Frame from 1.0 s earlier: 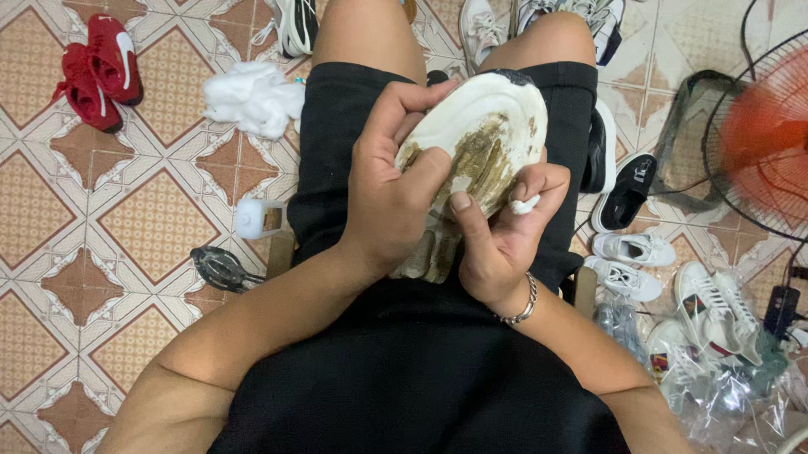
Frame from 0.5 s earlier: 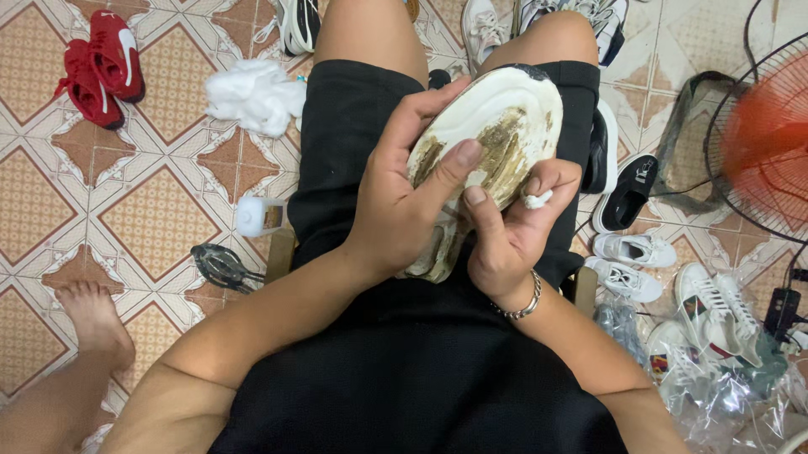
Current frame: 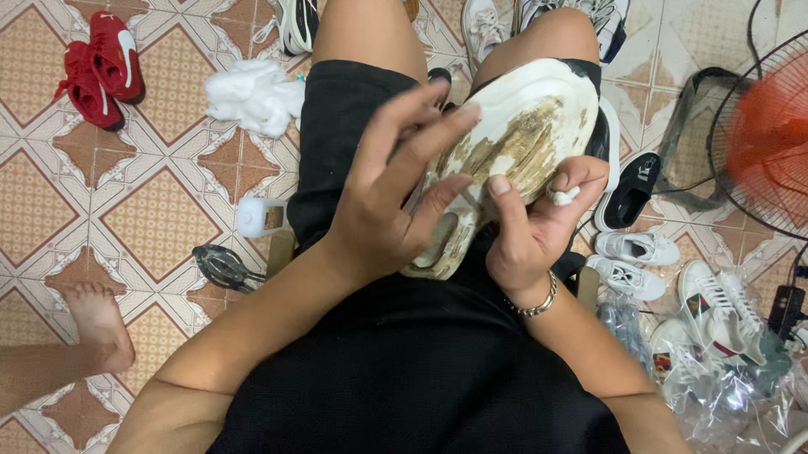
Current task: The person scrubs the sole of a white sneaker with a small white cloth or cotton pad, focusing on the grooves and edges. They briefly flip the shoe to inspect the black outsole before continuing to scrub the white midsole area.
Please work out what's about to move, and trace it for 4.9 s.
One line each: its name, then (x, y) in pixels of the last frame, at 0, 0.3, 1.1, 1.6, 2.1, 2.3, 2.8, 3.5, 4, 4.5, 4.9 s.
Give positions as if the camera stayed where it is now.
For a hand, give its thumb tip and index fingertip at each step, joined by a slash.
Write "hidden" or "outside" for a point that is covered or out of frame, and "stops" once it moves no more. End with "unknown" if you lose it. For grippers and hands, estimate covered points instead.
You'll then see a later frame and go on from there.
small white cotton pad: (564, 197) (567, 208) (563, 218) (557, 221) (564, 217) (562, 218) (554, 222) (560, 214) (559, 213) (554, 220) (554, 214)
left hand: (467, 175)/(469, 111) (457, 163)/(481, 136) (465, 154)/(478, 136) (474, 144)/(479, 120) (482, 150)/(472, 129) (463, 156)/(486, 142) (470, 139)/(471, 127) (468, 143)/(452, 156) (477, 169)/(482, 131) (461, 146)/(462, 145) (469, 139)/(457, 142)
right hand: (498, 183)/(552, 185) (499, 190)/(557, 194) (495, 198)/(554, 204) (488, 201)/(548, 208) (493, 200)/(553, 204) (492, 201)/(551, 204) (487, 198)/(543, 208) (489, 198)/(549, 202) (490, 196)/(548, 199) (487, 196)/(543, 205) (487, 195)/(541, 202)

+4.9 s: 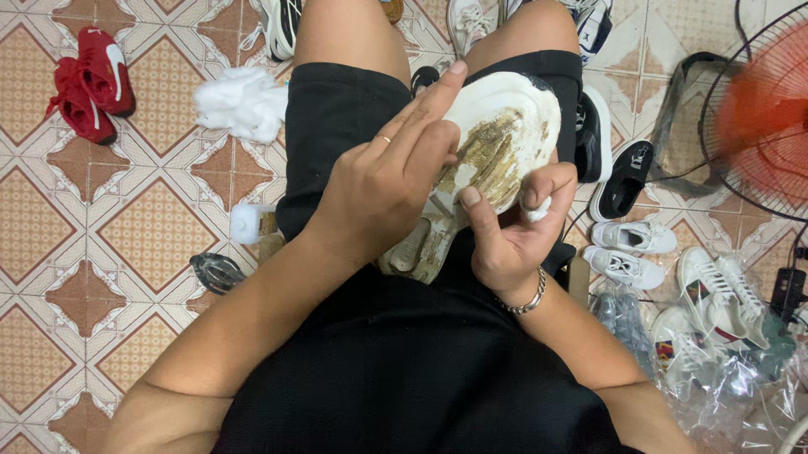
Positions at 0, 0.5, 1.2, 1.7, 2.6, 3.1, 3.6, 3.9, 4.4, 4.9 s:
white sneaker with stained sole: (462, 174) (474, 166) (452, 193) (452, 189) (441, 188) stops
small white cotton pad: (538, 209) (556, 185) (559, 158) (498, 145) (453, 163) (490, 131) (451, 157) (444, 161) (472, 133) (443, 163)
left hand: (448, 137)/(435, 140) (392, 154)/(403, 159) (462, 211)/(449, 130) (464, 209)/(452, 131) (455, 203)/(436, 137) (452, 204)/(432, 144) stops
right hand: (471, 193)/(525, 198) (492, 176)/(545, 173) (541, 161)/(553, 143) (503, 147)/(509, 143) (465, 165)/(468, 164) (497, 123)/(500, 126) (463, 160)/(465, 159) (453, 164)/(457, 164) (483, 132)/(483, 134) (456, 164)/(458, 163)

